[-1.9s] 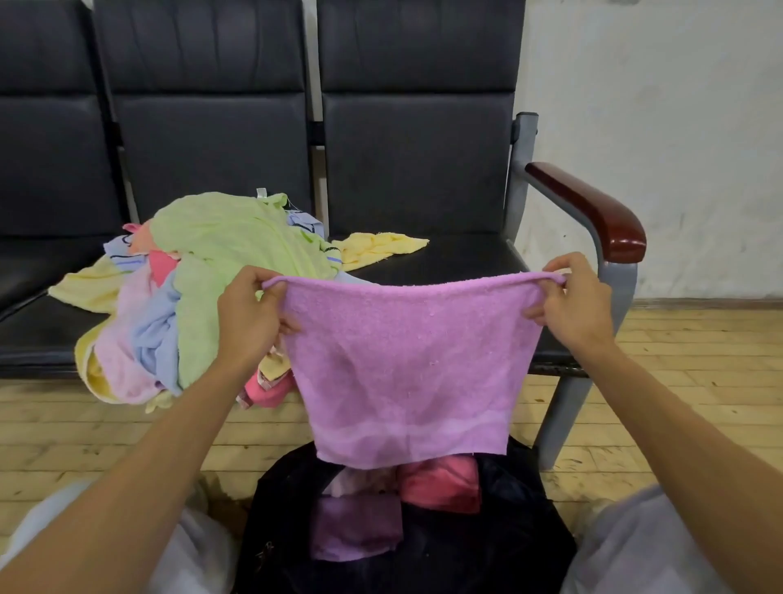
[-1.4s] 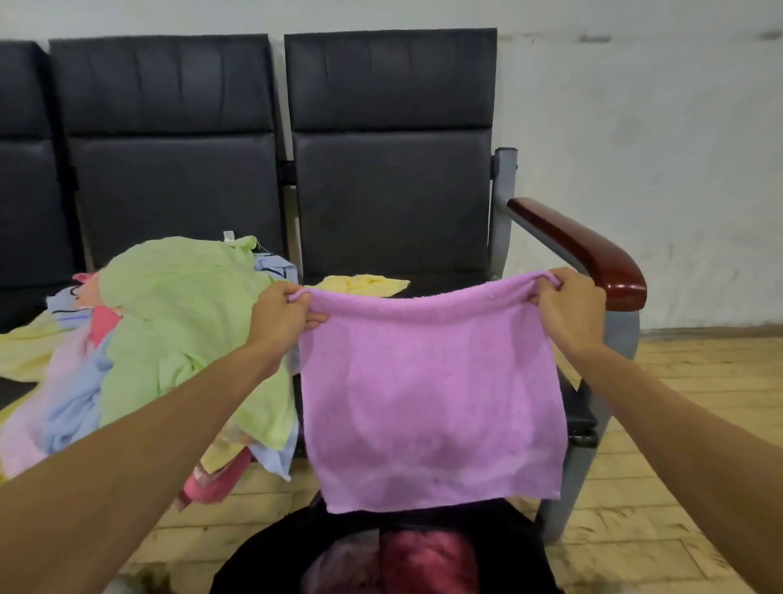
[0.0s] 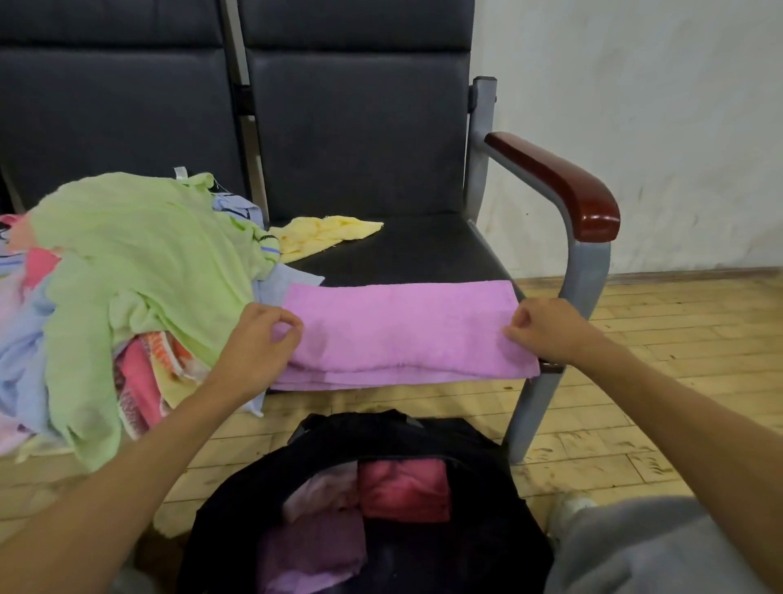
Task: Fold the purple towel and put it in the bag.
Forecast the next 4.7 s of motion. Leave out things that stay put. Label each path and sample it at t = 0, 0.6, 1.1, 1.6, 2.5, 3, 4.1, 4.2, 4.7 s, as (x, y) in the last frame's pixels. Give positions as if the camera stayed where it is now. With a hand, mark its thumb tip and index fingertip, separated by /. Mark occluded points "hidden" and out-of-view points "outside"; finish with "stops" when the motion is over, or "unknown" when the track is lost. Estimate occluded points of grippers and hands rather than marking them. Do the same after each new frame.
purple towel: (406, 333) (409, 335) (380, 343) (421, 345) (382, 342) (358, 340) (376, 380) (376, 396) (387, 421)
left hand: (295, 329)/(300, 324) (313, 338)/(314, 331) (268, 286)/(280, 305) (430, 284)/(438, 293) (329, 353)/(336, 341) (320, 341)/(347, 349) (287, 375)/(300, 362) (289, 369)/(293, 374) (334, 425)/(330, 407)
right hand: (502, 325)/(519, 337) (492, 319)/(508, 327) (475, 329)/(481, 323) (471, 325)/(463, 324) (398, 297)/(413, 294) (376, 270)/(365, 268) (455, 335)/(425, 337) (454, 317)/(447, 340) (426, 406)/(425, 401)

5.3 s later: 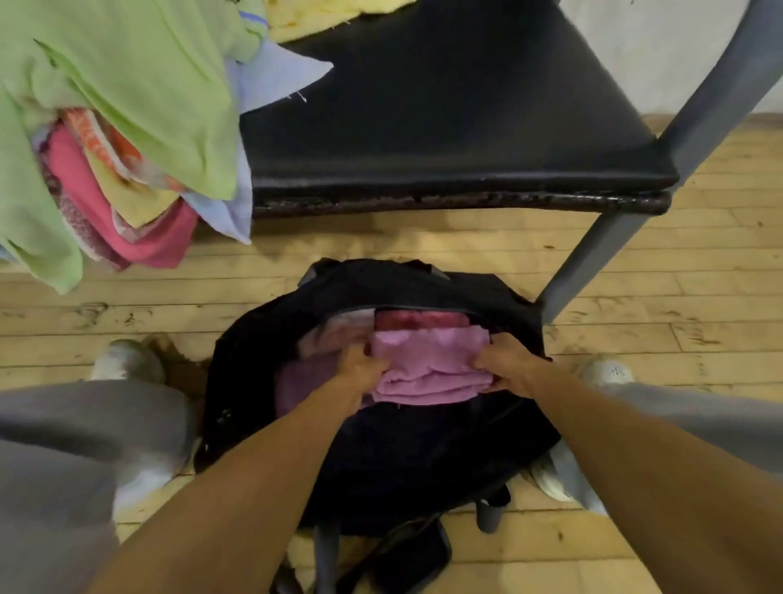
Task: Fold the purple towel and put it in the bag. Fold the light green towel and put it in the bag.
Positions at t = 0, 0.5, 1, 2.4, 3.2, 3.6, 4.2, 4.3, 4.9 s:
purple towel: (431, 364) (424, 386) stops
plain light green towel: (141, 67) (141, 67) (141, 67) (119, 2) (203, 84) (282, 145) (255, 159) (267, 167) (276, 177)
left hand: (388, 355)/(385, 359) (381, 378)/(381, 371) (378, 336)/(388, 343) outside/(22, 83) (52, 24)/(86, 33) (252, 179)/(252, 153) (87, 111)/(96, 121) (87, 105)/(106, 113) (95, 160)/(130, 161)
right hand: (470, 356)/(469, 361) (456, 383)/(471, 379) (477, 332)/(475, 339) (187, 53)/(174, 58) (387, 119)/(360, 150) (439, 193)/(442, 218) (340, 142)/(364, 120) (354, 144)/(360, 139) (354, 129)/(349, 143)

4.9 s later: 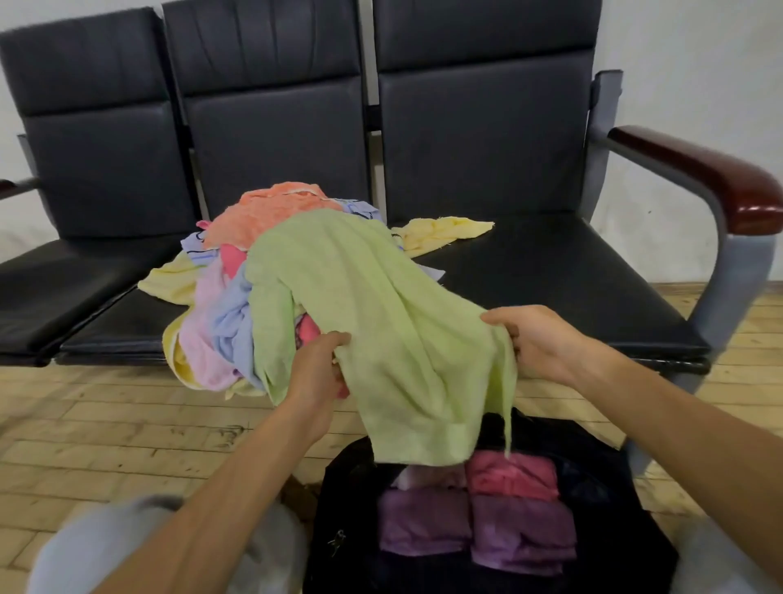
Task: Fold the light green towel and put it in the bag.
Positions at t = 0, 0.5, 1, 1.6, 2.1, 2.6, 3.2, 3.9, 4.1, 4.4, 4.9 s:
plain light green towel: (398, 337) (396, 369) (391, 349) (433, 359) (497, 340) (470, 361) (471, 362) (469, 360) (473, 363) (494, 412) (478, 326)
left hand: (350, 338)/(358, 336) (327, 345)/(335, 337) (309, 338)/(322, 335) (321, 295)/(337, 303) (345, 269)/(363, 277) (333, 264)/(335, 260) (333, 278)/(343, 284) (344, 275)/(345, 299) (358, 275)/(378, 290) (352, 264)/(370, 280) (345, 264)/(342, 264)
right hand: (479, 322)/(473, 327) (486, 326)/(476, 323) (476, 327)/(470, 328) (539, 272)/(529, 282) (661, 244)/(642, 228) (633, 253)/(620, 243) (592, 273)/(591, 258) (592, 269)/(586, 278) (569, 301)/(562, 319) (602, 262)/(592, 282) (644, 235)/(636, 240)

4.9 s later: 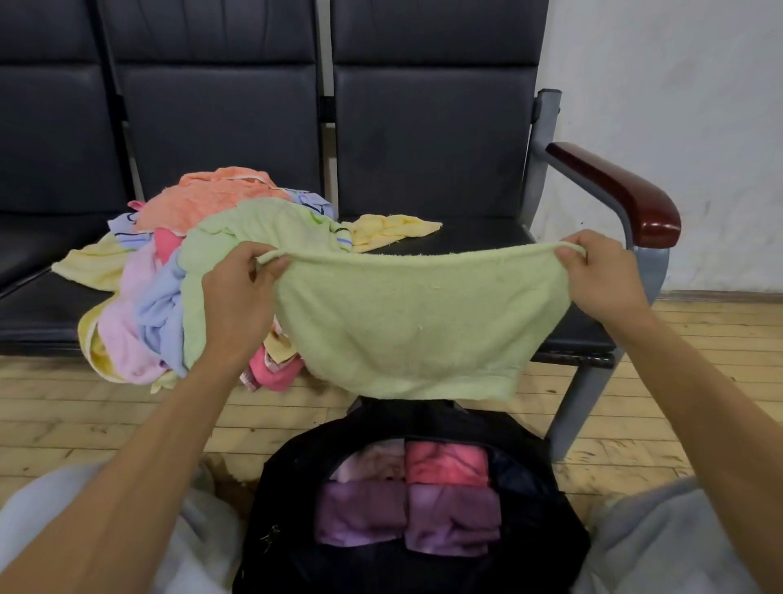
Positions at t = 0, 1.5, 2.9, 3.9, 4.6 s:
plain light green towel: (416, 321) (471, 308) (464, 293) (476, 320) (502, 328)
left hand: (282, 254)/(279, 253) (362, 198)/(367, 203) (379, 296)/(368, 298) (404, 242)/(397, 248) (548, 304)/(554, 296)
right hand: (562, 241)/(556, 246) (596, 199)/(591, 206) (550, 310)/(570, 317) (552, 321)/(556, 325) (557, 305)/(551, 324)

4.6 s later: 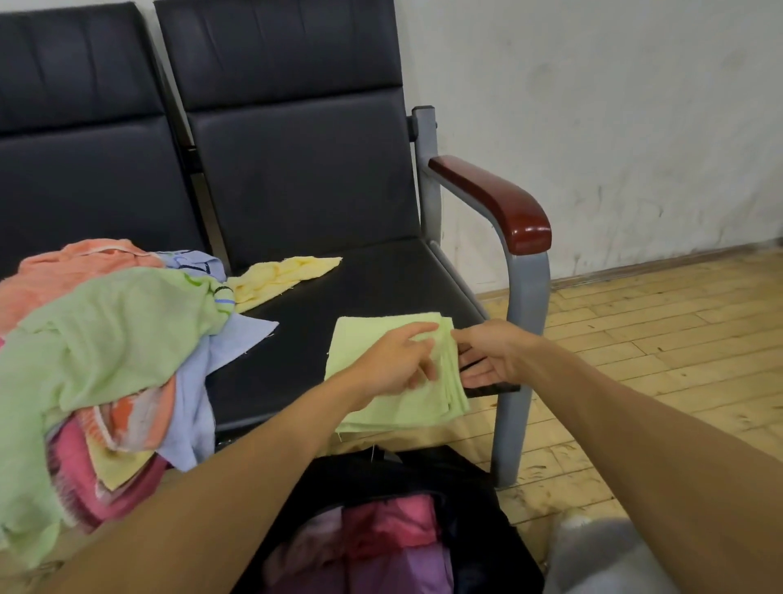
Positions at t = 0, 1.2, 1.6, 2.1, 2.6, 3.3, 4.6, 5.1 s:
plain light green towel: (391, 374) (273, 401) (289, 433) (271, 422) (271, 407) (301, 490) outside outside
left hand: (430, 339)/(440, 326) (236, 404)/(276, 409) (212, 426)/(232, 414) (184, 411)/(205, 399) (177, 416)/(204, 386) (247, 503)/(247, 502) outside (145, 509)/(164, 488)
right hand: (446, 335)/(448, 354) (280, 302)/(272, 324) (324, 380)/(322, 396) (323, 390)/(310, 369) (351, 353)/(302, 364) (331, 458)/(329, 464) outside (224, 464)/(209, 462)

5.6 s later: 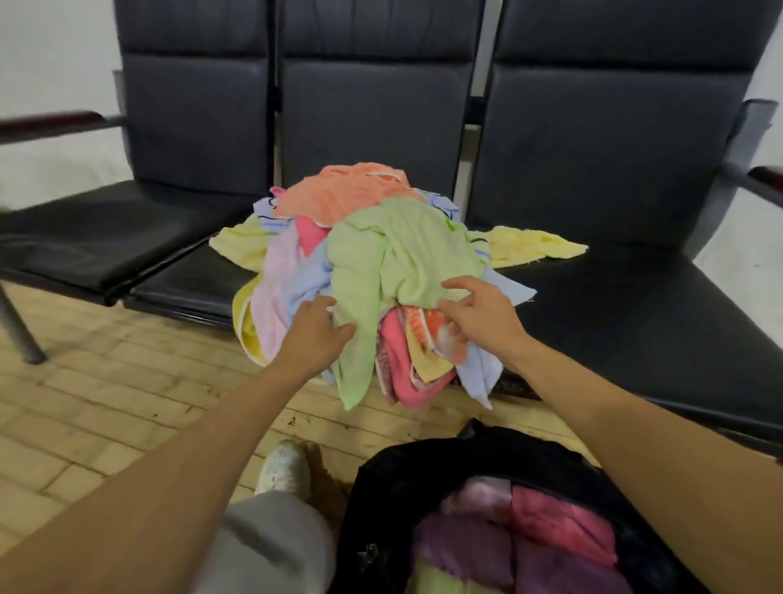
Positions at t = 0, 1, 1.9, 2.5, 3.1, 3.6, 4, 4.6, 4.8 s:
light green towel with striped border: (398, 255) (533, 337) (597, 416) (548, 387) (566, 419) (598, 410) (589, 417) (595, 411) (589, 402)
left hand: (352, 327)/(338, 308) (513, 336)/(517, 338) (515, 359)/(508, 344) (475, 355)/(486, 355) (490, 364)/(495, 355) (497, 334)/(514, 333) (471, 317)/(477, 315) (487, 343)/(497, 336) (464, 316)/(459, 330)
right hand: (435, 298)/(440, 288) (670, 306)/(654, 299) (671, 430)/(674, 426) (677, 393)/(661, 382) (736, 442)/(744, 444) outside outside outside outside

